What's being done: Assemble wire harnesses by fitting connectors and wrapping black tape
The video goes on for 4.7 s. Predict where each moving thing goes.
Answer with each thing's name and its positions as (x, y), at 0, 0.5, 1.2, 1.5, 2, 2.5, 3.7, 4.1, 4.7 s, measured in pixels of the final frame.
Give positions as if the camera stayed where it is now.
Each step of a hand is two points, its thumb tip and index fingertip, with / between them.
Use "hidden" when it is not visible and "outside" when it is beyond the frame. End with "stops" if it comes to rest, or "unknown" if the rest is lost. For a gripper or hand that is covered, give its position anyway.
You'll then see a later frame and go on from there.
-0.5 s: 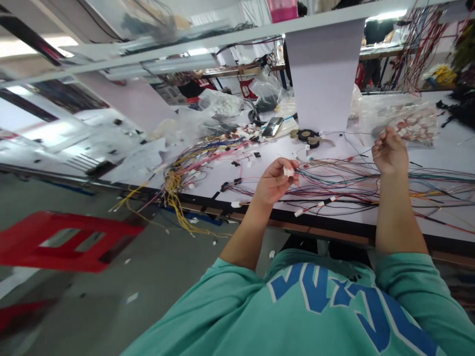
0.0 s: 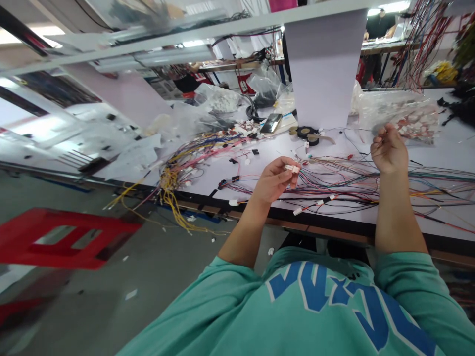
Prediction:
white connector with coloured wires: (292, 168) (292, 161) (292, 162) (291, 163) (293, 163) (292, 168) (289, 176) (294, 176) (296, 179)
left hand: (294, 173)/(290, 168) (298, 163)/(290, 168) (300, 166)/(292, 167) (301, 169)/(294, 166) (300, 161)/(297, 169) (302, 172)/(300, 171) (299, 183)/(296, 176) (304, 182)/(300, 176) (305, 185)/(303, 179)
right hand: (385, 125)/(374, 127) (336, 171)/(333, 166) (328, 157)/(331, 154) (327, 159)/(328, 156) (328, 160)/(329, 155) (331, 159)/(332, 153) (379, 148)/(383, 146) unknown

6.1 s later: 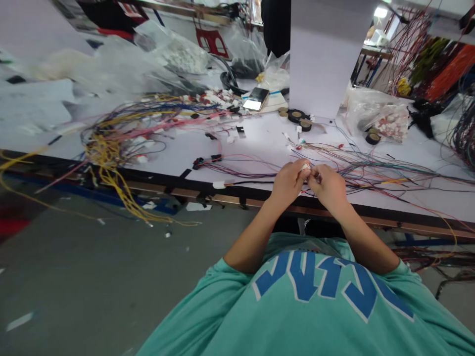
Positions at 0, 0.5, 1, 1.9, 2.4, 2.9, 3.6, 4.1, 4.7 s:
white connector with coloured wires: (306, 168) (317, 162) (291, 145) (289, 149) (285, 140) (289, 145) stops
left hand: (309, 170)/(310, 165) (320, 165)/(317, 158) (292, 142)/(296, 148) (288, 144)/(289, 148) (283, 134)/(285, 137) (289, 137)/(286, 132) (399, 217)/(400, 209) (386, 200)/(387, 195) (380, 210)/(381, 205)
right hand: (309, 176)/(309, 178) (317, 176)/(319, 180) (376, 173)/(374, 174) outside unknown

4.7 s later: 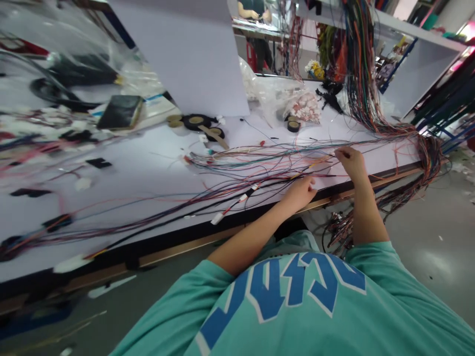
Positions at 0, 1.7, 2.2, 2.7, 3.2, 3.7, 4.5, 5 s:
black connector with coloured wires: (10, 247) outside hidden (53, 247) (188, 235) (189, 236) (195, 244) (202, 240)
left hand: (315, 191)/(314, 186) (11, 243)/outside outside (92, 261)/(98, 219) (187, 241)/(206, 210) (178, 245)/(206, 214) (187, 252)/(212, 223) (194, 253)/(220, 223)
right hand: (333, 156)/(330, 157) (261, 195)/(254, 198) (263, 194)/(255, 191) (251, 198)/(250, 198) (233, 221)/(227, 227) (229, 220)/(231, 227) (227, 230)/(228, 238) (225, 233)/(223, 239)

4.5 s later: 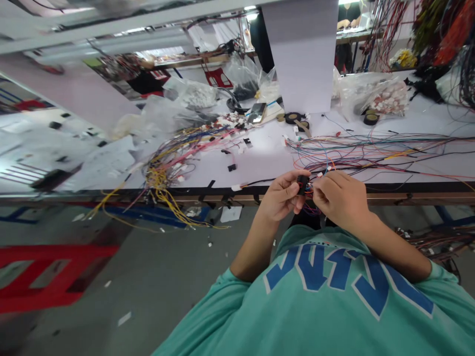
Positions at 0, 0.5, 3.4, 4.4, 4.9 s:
black connector with coloured wires: (303, 184) (304, 185) hidden (120, 102) (187, 147)
right hand: (319, 184)/(315, 193) (316, 186)/(311, 193) (179, 70)/outside (296, 144)/(306, 146) (324, 154)/(330, 159)

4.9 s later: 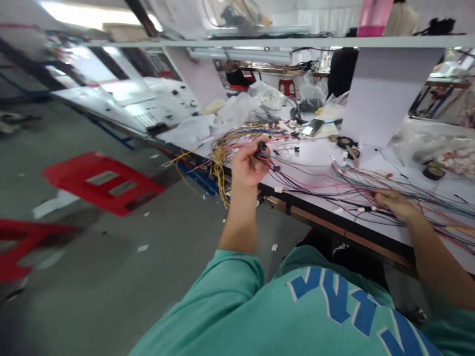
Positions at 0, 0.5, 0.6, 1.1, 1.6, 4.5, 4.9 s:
black connector with coloured wires: (261, 149) (256, 167) (253, 167) (262, 163) (275, 169) stops
left hand: (258, 141)/(265, 141) (254, 162)/(262, 159) (251, 163)/(257, 159) (263, 161)/(267, 158) (272, 164)/(272, 166) (267, 132)/(267, 137) (273, 134)/(271, 138)

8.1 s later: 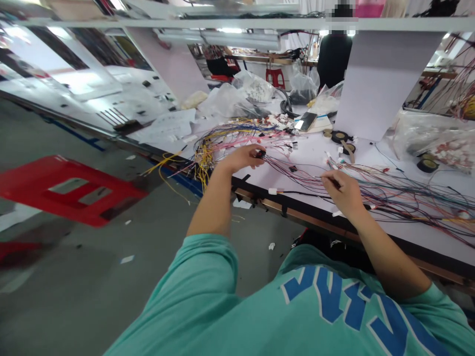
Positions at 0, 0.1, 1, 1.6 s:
black connector with coloured wires: (260, 154) (255, 150) (304, 192) (308, 194)
single thin wire: (327, 178) (326, 177) (324, 199) (323, 199)
left hand: (264, 163)/(267, 153) (261, 161)/(265, 148) (299, 197)/(314, 184) (306, 202)/(315, 186)
right hand: (325, 179)/(319, 183) (324, 178)/(319, 182) (329, 198)/(329, 210) (328, 200)/(329, 212)

